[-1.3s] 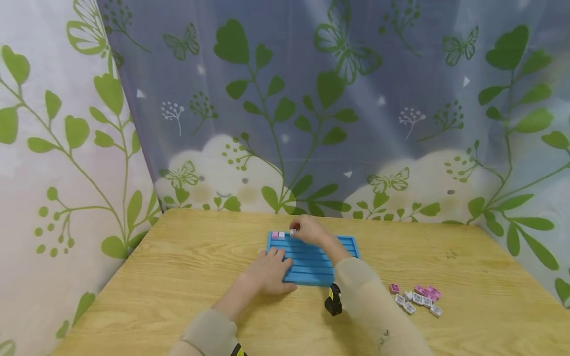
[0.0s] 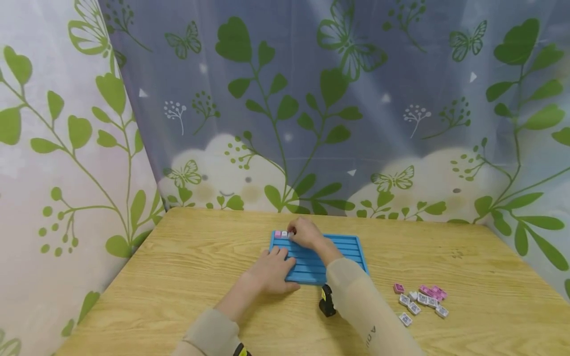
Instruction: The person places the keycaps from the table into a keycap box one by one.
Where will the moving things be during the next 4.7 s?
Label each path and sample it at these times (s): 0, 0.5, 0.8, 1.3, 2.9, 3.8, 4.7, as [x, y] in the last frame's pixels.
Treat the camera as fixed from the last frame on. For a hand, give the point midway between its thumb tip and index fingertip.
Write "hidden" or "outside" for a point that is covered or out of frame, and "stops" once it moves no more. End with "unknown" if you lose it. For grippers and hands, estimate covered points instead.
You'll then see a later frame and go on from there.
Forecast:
long pink keycap: [427, 292] [427, 292] [427, 292] [427, 292] [430, 292] [427, 285] [401, 262]
right hand: [289, 231] [290, 232] [289, 231] [301, 225] [412, 274] [414, 274] [389, 259]

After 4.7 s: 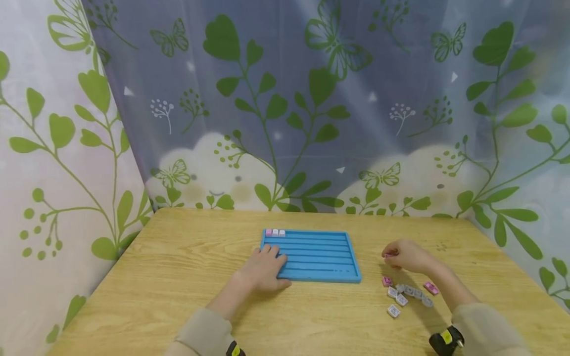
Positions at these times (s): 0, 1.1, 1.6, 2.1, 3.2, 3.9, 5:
long pink keycap: [388, 256] [372, 258] [367, 252] [355, 246] [328, 237] [306, 230] [299, 234]
right hand: [378, 254] [362, 254] [356, 246] [344, 241] [318, 232] [300, 225] [296, 228]

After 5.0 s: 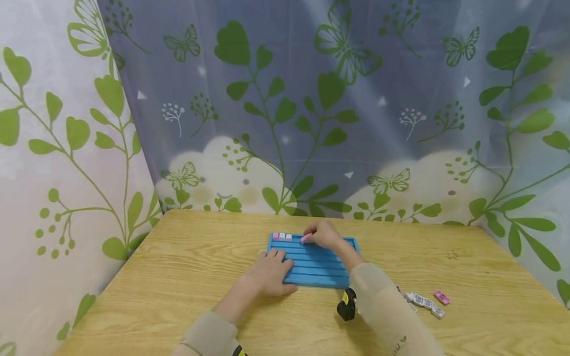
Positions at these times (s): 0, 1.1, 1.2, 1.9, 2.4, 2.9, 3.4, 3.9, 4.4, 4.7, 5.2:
right hand: [303, 232] [299, 234] [299, 234] [298, 233] [298, 233] [298, 234] [299, 235] [299, 234] [301, 232] [315, 233] [354, 247]

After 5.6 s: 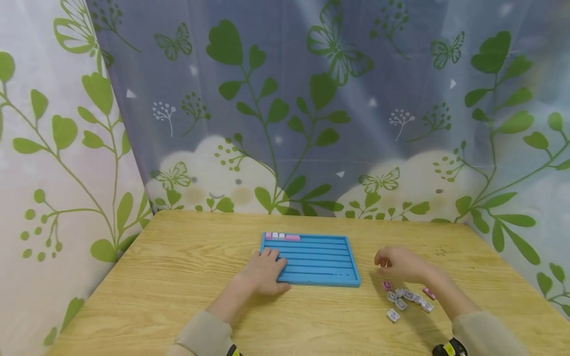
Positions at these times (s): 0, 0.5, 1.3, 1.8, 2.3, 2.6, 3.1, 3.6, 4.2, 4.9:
small square pink keycap: [387, 285] [384, 279] [379, 270] [369, 261] [359, 249] [353, 247] [345, 247] [329, 234] [314, 233] [305, 236]
right hand: [370, 264] [373, 279] [371, 268] [362, 258] [352, 247] [348, 245] [337, 247] [323, 233] [308, 229] [302, 232]

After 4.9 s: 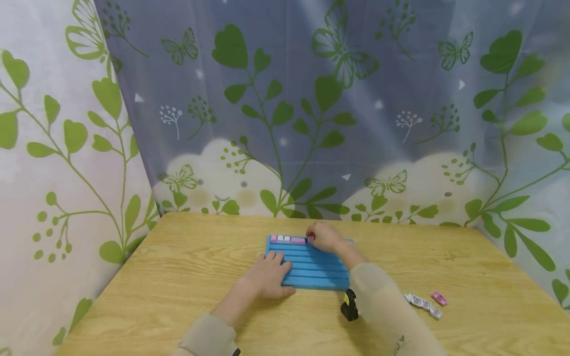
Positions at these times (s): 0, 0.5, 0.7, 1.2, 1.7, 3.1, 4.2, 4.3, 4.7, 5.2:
right hand: [307, 235] [307, 236] [306, 237] [305, 235] [305, 235] [362, 240] [424, 287] [426, 289] [428, 288] [427, 280]

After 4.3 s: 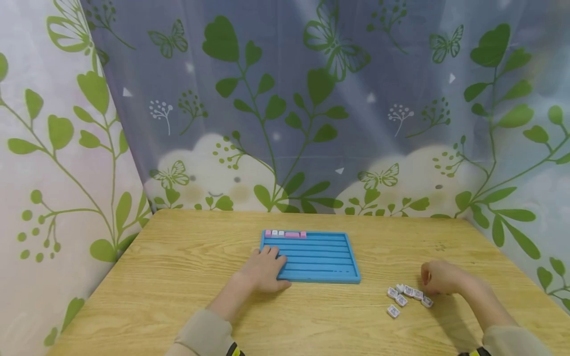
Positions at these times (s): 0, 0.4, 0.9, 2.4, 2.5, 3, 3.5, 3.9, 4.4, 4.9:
medium-length pink keycap: hidden hidden hidden [383, 245] [380, 244] [367, 241] [339, 237] [329, 235] [325, 233] [319, 231]
right hand: [418, 280] [420, 280] [418, 272] [372, 242] [370, 241] [357, 239] [332, 231] [321, 230] [320, 227] [314, 228]

